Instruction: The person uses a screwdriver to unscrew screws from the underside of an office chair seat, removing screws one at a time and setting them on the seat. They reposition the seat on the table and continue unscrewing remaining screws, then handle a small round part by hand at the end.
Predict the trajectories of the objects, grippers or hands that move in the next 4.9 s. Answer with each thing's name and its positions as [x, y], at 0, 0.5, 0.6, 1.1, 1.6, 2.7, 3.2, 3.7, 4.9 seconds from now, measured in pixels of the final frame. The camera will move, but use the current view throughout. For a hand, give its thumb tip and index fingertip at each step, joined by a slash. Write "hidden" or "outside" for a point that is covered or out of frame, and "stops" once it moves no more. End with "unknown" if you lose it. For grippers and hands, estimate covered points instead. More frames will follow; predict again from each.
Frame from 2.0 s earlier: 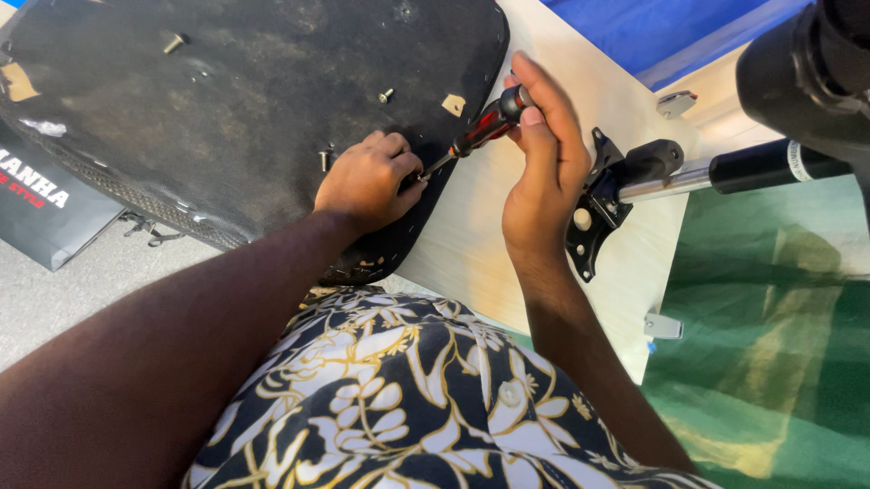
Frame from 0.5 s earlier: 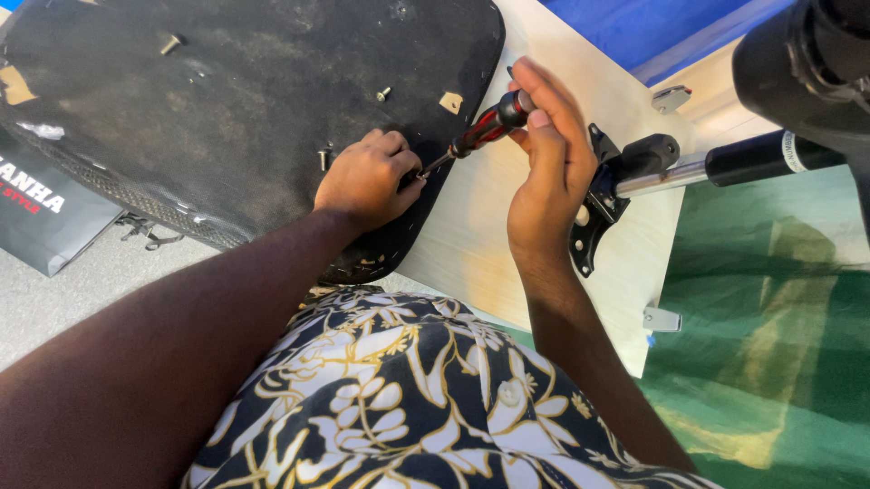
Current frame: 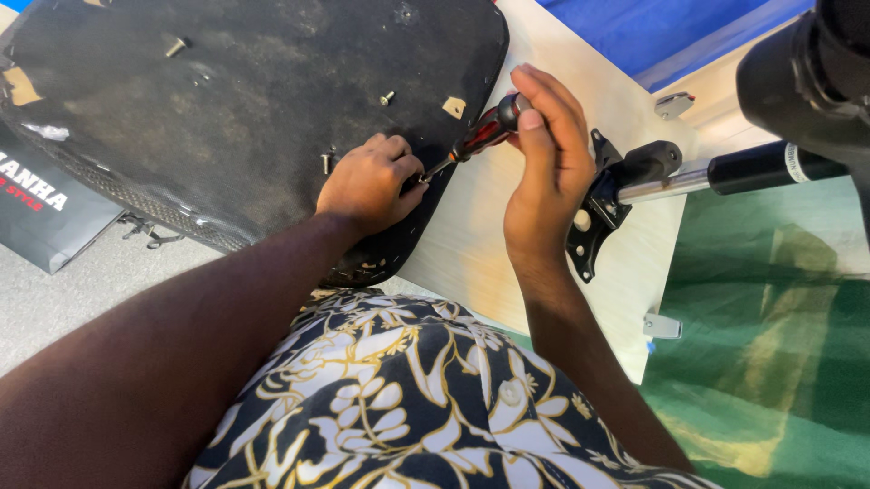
right hand: [521, 117]/[520, 76] [531, 110]/[521, 70] [533, 115]/[520, 74] [539, 122]/[525, 71] [539, 121]/[524, 71] [521, 118]/[528, 73] [527, 119]/[532, 75] [530, 119]/[530, 78] [503, 118]/[515, 83]

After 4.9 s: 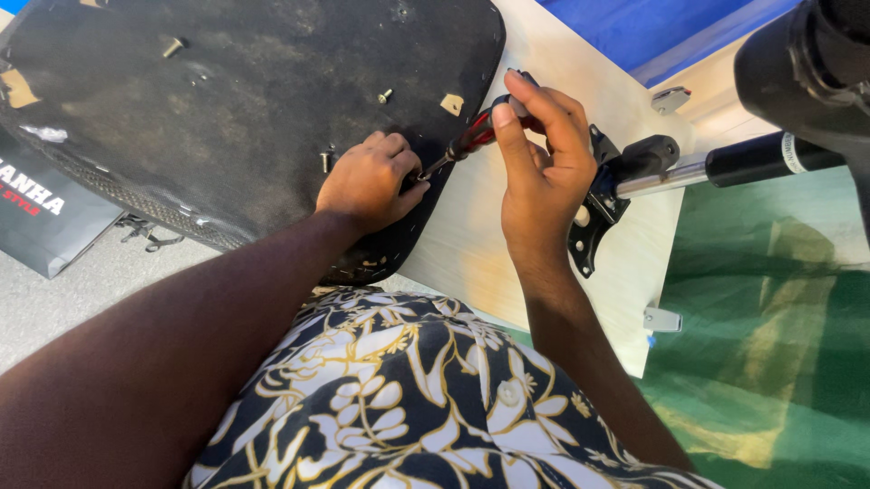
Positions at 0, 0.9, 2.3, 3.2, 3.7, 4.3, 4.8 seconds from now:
right hand: [504, 115]/[515, 80] [519, 120]/[519, 79] [525, 114]/[512, 80] [500, 123]/[505, 94] [500, 118]/[502, 88] [517, 121]/[506, 89] [513, 120]/[508, 83]

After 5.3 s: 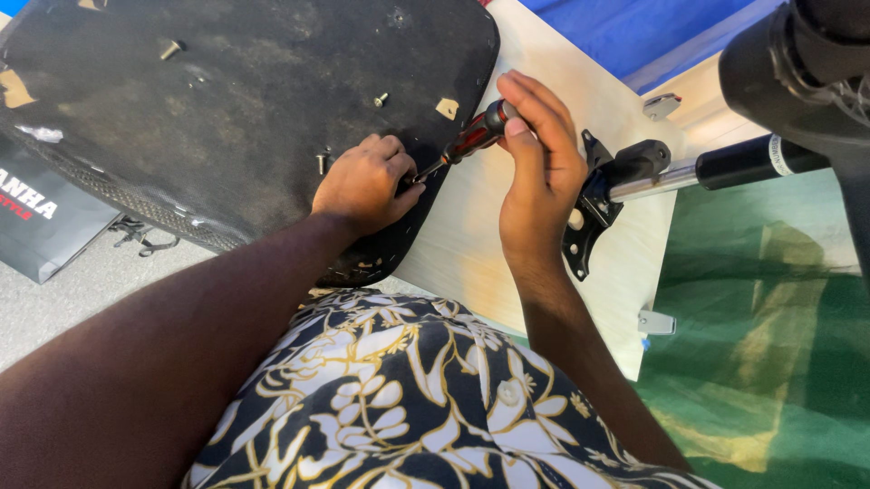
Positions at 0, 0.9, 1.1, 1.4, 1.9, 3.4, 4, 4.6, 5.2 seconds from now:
right hand: [511, 123]/[506, 87] [507, 120]/[499, 87] [504, 119]/[503, 83] [508, 120]/[498, 87] [505, 117]/[503, 85] [501, 119]/[498, 82] [489, 126]/[496, 94] stops

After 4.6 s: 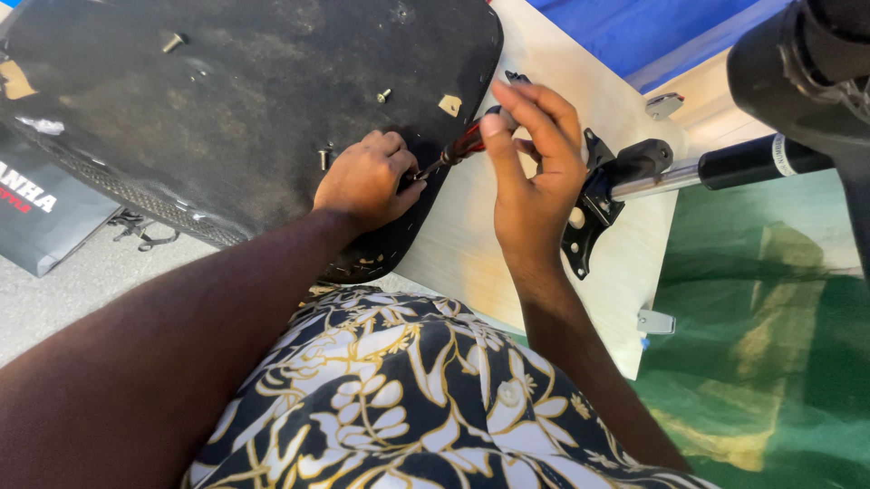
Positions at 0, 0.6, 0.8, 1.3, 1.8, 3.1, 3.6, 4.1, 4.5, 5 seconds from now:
right hand: [493, 125]/[498, 90] [495, 123]/[496, 85] [484, 128]/[493, 95] [496, 113]/[495, 82] [505, 112]/[496, 74] [500, 109]/[502, 72] [491, 109]/[501, 75] [485, 114]/[501, 78] [486, 112]/[500, 74] [492, 111]/[503, 73]

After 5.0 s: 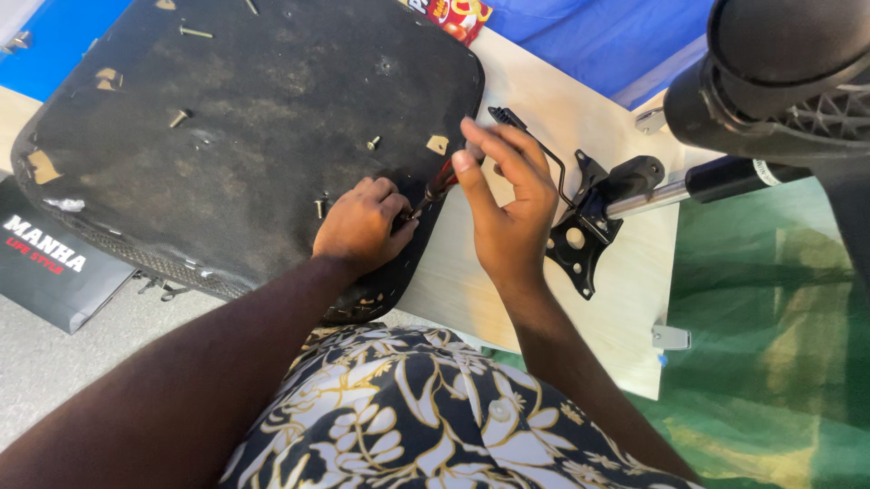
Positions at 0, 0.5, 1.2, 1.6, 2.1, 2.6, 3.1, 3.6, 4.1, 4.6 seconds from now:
right hand: [463, 157]/[468, 123] [468, 156]/[466, 119] [465, 161]/[466, 126] [464, 155]/[463, 121] [455, 162]/[461, 128] [448, 169]/[460, 137] [457, 167]/[461, 134] [468, 165]/[466, 127] [462, 163]/[463, 127] [452, 168]/[459, 137]

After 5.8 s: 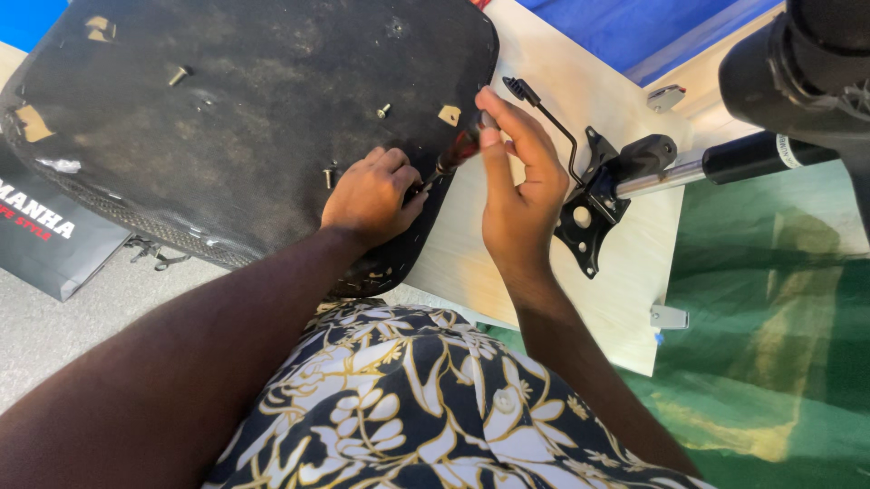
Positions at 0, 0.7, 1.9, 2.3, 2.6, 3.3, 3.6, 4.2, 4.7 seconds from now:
red and black screwdriver: [457, 153] [453, 159] [457, 168] [449, 171] [456, 170] [503, 173] [493, 178] [488, 172] [517, 160]
metal screw: [383, 110] [383, 110] [383, 110] [383, 110] [383, 110] [383, 110] [383, 110] [387, 113] [441, 107]
left hand: [421, 195]/[412, 184] [421, 197]/[411, 185] [418, 196]/[409, 185] [419, 194]/[408, 187] [418, 196]/[407, 186] [420, 191]/[413, 185] [413, 169]/[409, 163] [391, 109]/[392, 101] [443, 97]/[445, 99]
right hand: [482, 134]/[487, 94] [471, 137]/[478, 103] [464, 173]/[461, 155] [452, 173]/[462, 165] [456, 170]/[467, 169] [512, 161]/[523, 183] [509, 174]/[507, 195] [506, 171]/[502, 193] [537, 162]/[530, 183]

